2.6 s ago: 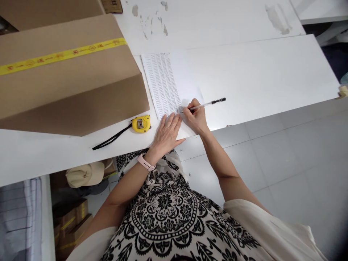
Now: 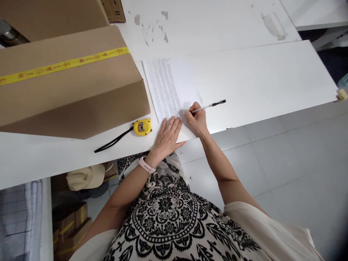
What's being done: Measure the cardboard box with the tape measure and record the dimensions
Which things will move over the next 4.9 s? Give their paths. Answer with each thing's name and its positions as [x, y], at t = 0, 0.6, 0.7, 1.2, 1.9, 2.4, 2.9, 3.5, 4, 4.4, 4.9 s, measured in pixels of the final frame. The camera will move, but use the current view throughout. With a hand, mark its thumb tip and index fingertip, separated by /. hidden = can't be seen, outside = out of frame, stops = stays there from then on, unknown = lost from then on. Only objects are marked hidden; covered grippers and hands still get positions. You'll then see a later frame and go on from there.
yellow tape measure: [142, 128] [142, 128] [142, 128] [142, 128] [142, 128] [142, 128] [142, 128] [147, 128] [127, 165] [46, 172] [47, 148]
black and clear pen: [205, 107] [206, 108] [206, 107] [206, 108] [206, 107] [211, 108] [196, 119] [170, 122] stops
left hand: [185, 140]/[182, 120] [185, 140]/[183, 120] [185, 140]/[183, 120] [185, 140]/[182, 120] [184, 140]/[183, 120] [184, 140]/[183, 120] [176, 137]/[176, 124] [154, 133]/[143, 118] [130, 169]/[120, 146] [50, 172]/[35, 155] [56, 152]/[46, 133]
right hand: [186, 112]/[191, 114] [187, 111]/[192, 114] [187, 112]/[192, 114] [187, 111]/[193, 113] [187, 111]/[193, 114] [189, 109]/[195, 112] [192, 105]/[187, 100] [183, 114]/[179, 108] [130, 162]/[138, 159] [177, 106]/[171, 118] [149, 94]/[150, 99]

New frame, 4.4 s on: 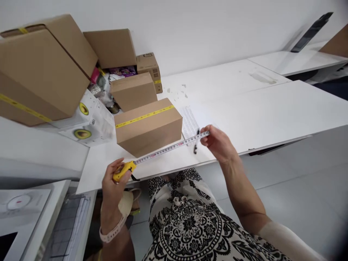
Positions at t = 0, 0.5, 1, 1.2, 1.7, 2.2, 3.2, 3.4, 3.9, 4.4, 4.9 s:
yellow tape measure: [125, 171] [122, 159] [112, 154] [112, 147] [108, 137] [107, 137] [107, 138] [107, 138] [111, 136] [166, 189] [169, 157]
cardboard box with yellow tape: [148, 128] [148, 128] [150, 134] stops
left hand: [130, 168]/[123, 159] [129, 160]/[123, 149] [118, 151]/[120, 155] [117, 140]/[117, 150] [113, 128]/[113, 138] [113, 130]/[113, 138] [114, 130]/[113, 138] [113, 131]/[113, 138] [119, 129]/[116, 137] [168, 175]/[173, 162] [162, 144]/[163, 141]
right hand: [206, 125]/[202, 133] [185, 124]/[184, 128] [181, 114]/[186, 123] [178, 112]/[185, 119] [171, 112]/[178, 115] [171, 111]/[178, 116] [170, 112]/[178, 116] [170, 112]/[178, 116] [171, 111]/[179, 117] [157, 101]/[165, 106] [142, 107]/[146, 108]

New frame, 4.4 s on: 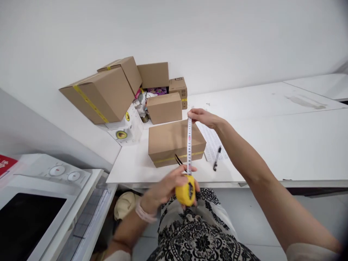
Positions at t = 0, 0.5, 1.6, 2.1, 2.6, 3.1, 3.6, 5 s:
yellow tape measure: [185, 191] [189, 164] [187, 167] [187, 167] [180, 174] [150, 175] [154, 162] [168, 160]
cardboard box with yellow tape: [176, 143] [176, 143] [176, 143] [176, 143] [176, 143] [175, 141] [171, 139] [171, 137]
left hand: [190, 176]/[194, 169] [186, 151]/[186, 150] [183, 154]/[186, 153] [183, 154]/[186, 153] [180, 163]/[183, 161] [146, 169]/[147, 168] [150, 153]/[157, 154] [169, 147]/[175, 153]
right hand: [185, 115]/[191, 120] [171, 119]/[174, 120] [174, 121]/[179, 120] [174, 120]/[179, 119] unknown

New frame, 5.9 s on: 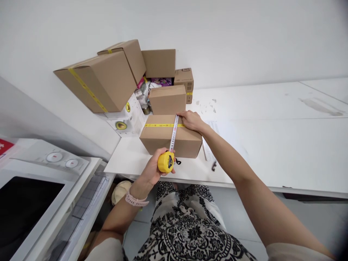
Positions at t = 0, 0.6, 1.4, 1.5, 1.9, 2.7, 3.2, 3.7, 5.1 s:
yellow tape measure: [166, 162] [172, 172] [150, 158] [140, 155] [142, 150] [148, 152] stops
black and clear pen: [215, 165] [215, 165] [215, 165] [221, 157] [238, 151] [252, 157] [251, 158] [254, 154] [252, 154]
left hand: [168, 148]/[174, 152] [175, 158]/[178, 160] [156, 161]/[140, 149] [149, 159]/[133, 147] [149, 153]/[140, 145] [232, 181]/[230, 163] stops
right hand: [183, 118]/[176, 115] [187, 105]/[186, 104] [218, 154]/[223, 158] [217, 155]/[222, 156] [235, 152]/[228, 150] [242, 149]/[237, 154] [232, 153]/[235, 154] [232, 155]/[237, 159] [232, 156]/[238, 159]

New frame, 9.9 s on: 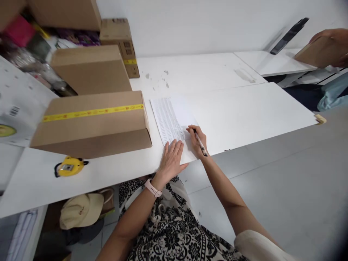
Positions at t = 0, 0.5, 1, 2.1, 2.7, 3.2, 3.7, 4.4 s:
yellow tape measure: [70, 167] [70, 167] [77, 164] outside [81, 219] [57, 187] [25, 133] outside
black and clear pen: [200, 142] [173, 141] [173, 141] [173, 141] [173, 141] [173, 141] [173, 141] hidden
cardboard box with yellow tape: [94, 124] [94, 124] [94, 124] [98, 126] [96, 128] [96, 128] [96, 128] [105, 167]
left hand: [188, 161]/[184, 144] [130, 168]/[131, 163] [91, 161]/[82, 156] outside [79, 228]/[92, 186] [75, 190]/[80, 160] [45, 128]/[52, 122] [6, 178]/[30, 173]
right hand: [190, 130]/[188, 127] [183, 129]/[175, 121] [187, 134]/[187, 127] [139, 138]/[141, 121] [89, 229]/[94, 213] [131, 157]/[135, 151] [145, 101]/[143, 101] [156, 119]/[154, 117]

